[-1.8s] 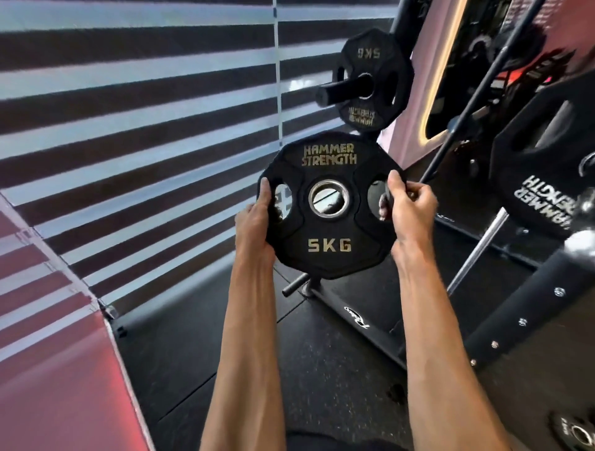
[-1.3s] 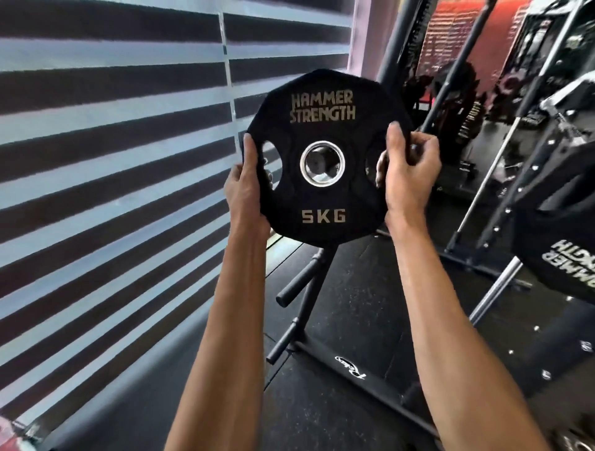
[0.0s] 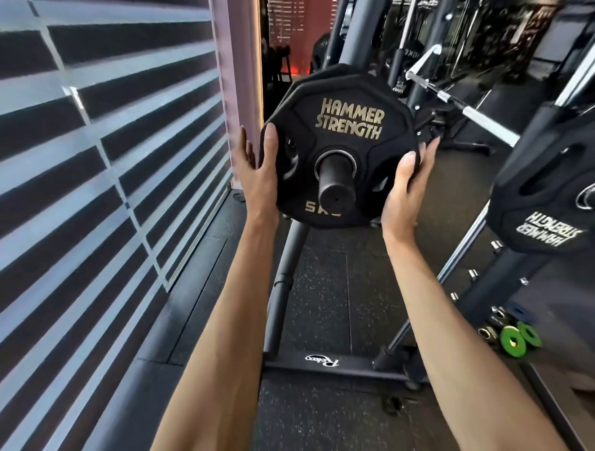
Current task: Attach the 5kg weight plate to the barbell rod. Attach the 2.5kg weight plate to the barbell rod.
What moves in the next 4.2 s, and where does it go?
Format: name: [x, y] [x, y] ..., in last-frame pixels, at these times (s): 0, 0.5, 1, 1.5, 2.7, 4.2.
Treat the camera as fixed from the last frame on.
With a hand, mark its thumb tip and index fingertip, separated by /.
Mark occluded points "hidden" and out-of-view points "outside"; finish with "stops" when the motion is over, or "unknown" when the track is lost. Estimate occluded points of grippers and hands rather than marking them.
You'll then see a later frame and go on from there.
left hand: [279, 127]/[250, 127] [282, 121]/[266, 124] [329, 296]/[335, 300] outside outside [493, 294]/[491, 298]
right hand: [408, 157]/[430, 148] [398, 167]/[410, 161] [420, 291]/[407, 295] outside outside [506, 308]/[505, 314]

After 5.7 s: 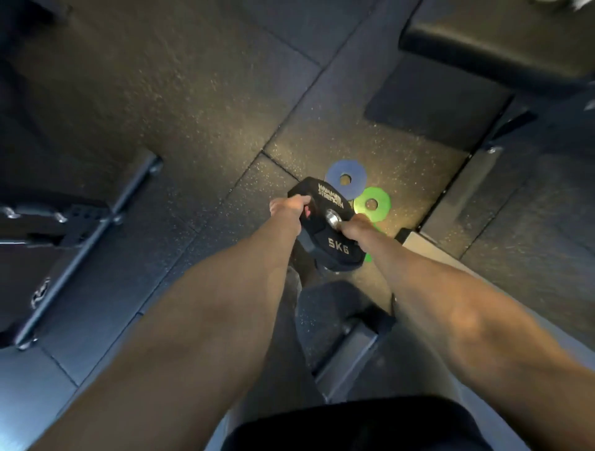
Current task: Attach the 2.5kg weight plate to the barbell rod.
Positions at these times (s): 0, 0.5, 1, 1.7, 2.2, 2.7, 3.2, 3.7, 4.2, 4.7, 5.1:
black 5kg weight plate: [331, 221] [443, 270] outside outside hidden hidden hidden hidden hidden hidden hidden
left hand: [311, 201]/[303, 205] [422, 247]/[390, 260] outside unknown
right hand: [331, 225]/[343, 228] [415, 252]/[428, 240] outside/[517, 425] outside unknown

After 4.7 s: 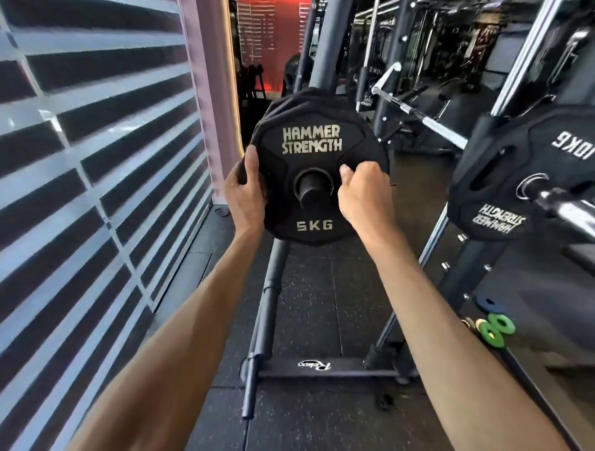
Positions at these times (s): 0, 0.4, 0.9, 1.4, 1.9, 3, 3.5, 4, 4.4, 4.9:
black 5kg weight plate: [313, 180] [315, 178] [308, 192] stops
left hand: [251, 150]/[267, 173] [252, 157]/[260, 171] [322, 281]/[326, 282] [535, 388]/[538, 400] outside [594, 313]/outside [543, 296]/[542, 302] [482, 309]/[478, 313] [459, 315]/[451, 311] [455, 314]/[447, 311]
right hand: [349, 163]/[353, 181] [344, 168]/[348, 182] [389, 281]/[382, 276] outside/[586, 437] outside outside [566, 308]/[573, 304] [496, 322]/[495, 325] [475, 331]/[474, 335] [472, 332]/[472, 335]

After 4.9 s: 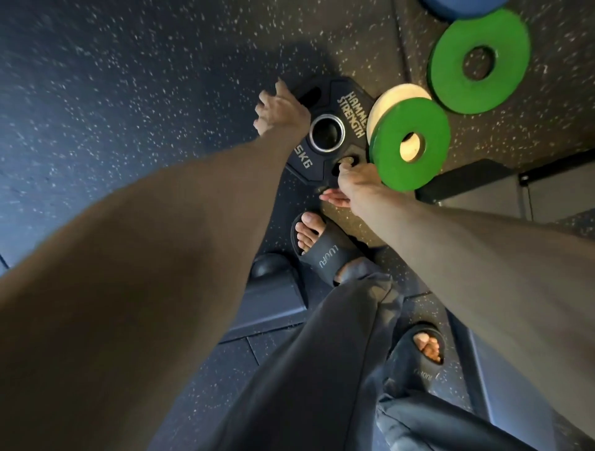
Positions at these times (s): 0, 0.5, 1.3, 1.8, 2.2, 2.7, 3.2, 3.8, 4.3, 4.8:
black 2.5kg weight plate: [326, 133] [331, 176] hidden hidden hidden hidden hidden hidden hidden hidden
left hand: [298, 107]/[278, 89] [295, 131]/[276, 137] unknown
right hand: [347, 164]/[338, 183] [372, 189]/[372, 219] unknown

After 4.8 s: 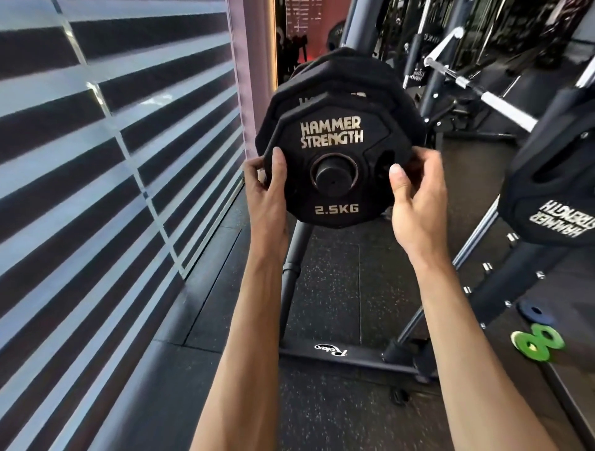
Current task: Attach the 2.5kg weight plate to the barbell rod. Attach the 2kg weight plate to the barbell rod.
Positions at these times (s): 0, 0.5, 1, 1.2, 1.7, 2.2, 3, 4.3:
black 2.5kg weight plate: [334, 169] [334, 161] [306, 165] [306, 165] hidden hidden hidden hidden
left hand: [286, 153]/[284, 165] [271, 177]/[255, 181] [394, 357]/[401, 362] [463, 420]/[470, 433] outside outside outside [528, 357]/[536, 344]
right hand: [397, 165]/[407, 152] [401, 205]/[406, 200] [414, 356]/[413, 363] [491, 427]/[487, 434] outside outside outside [549, 345]/[548, 336]

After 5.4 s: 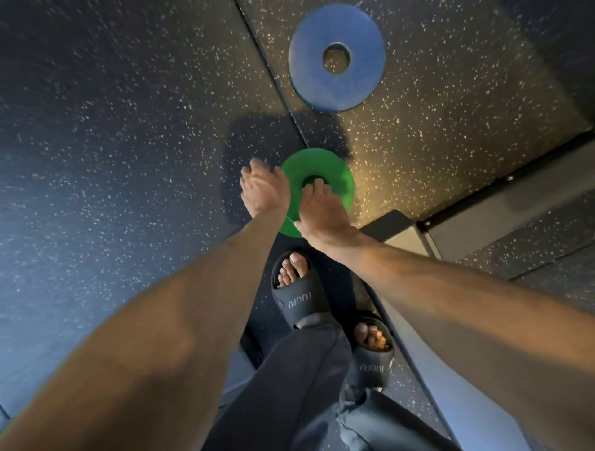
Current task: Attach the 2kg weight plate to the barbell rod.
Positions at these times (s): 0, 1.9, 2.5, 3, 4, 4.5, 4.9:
small green weight plate: [315, 189] [299, 202] stops

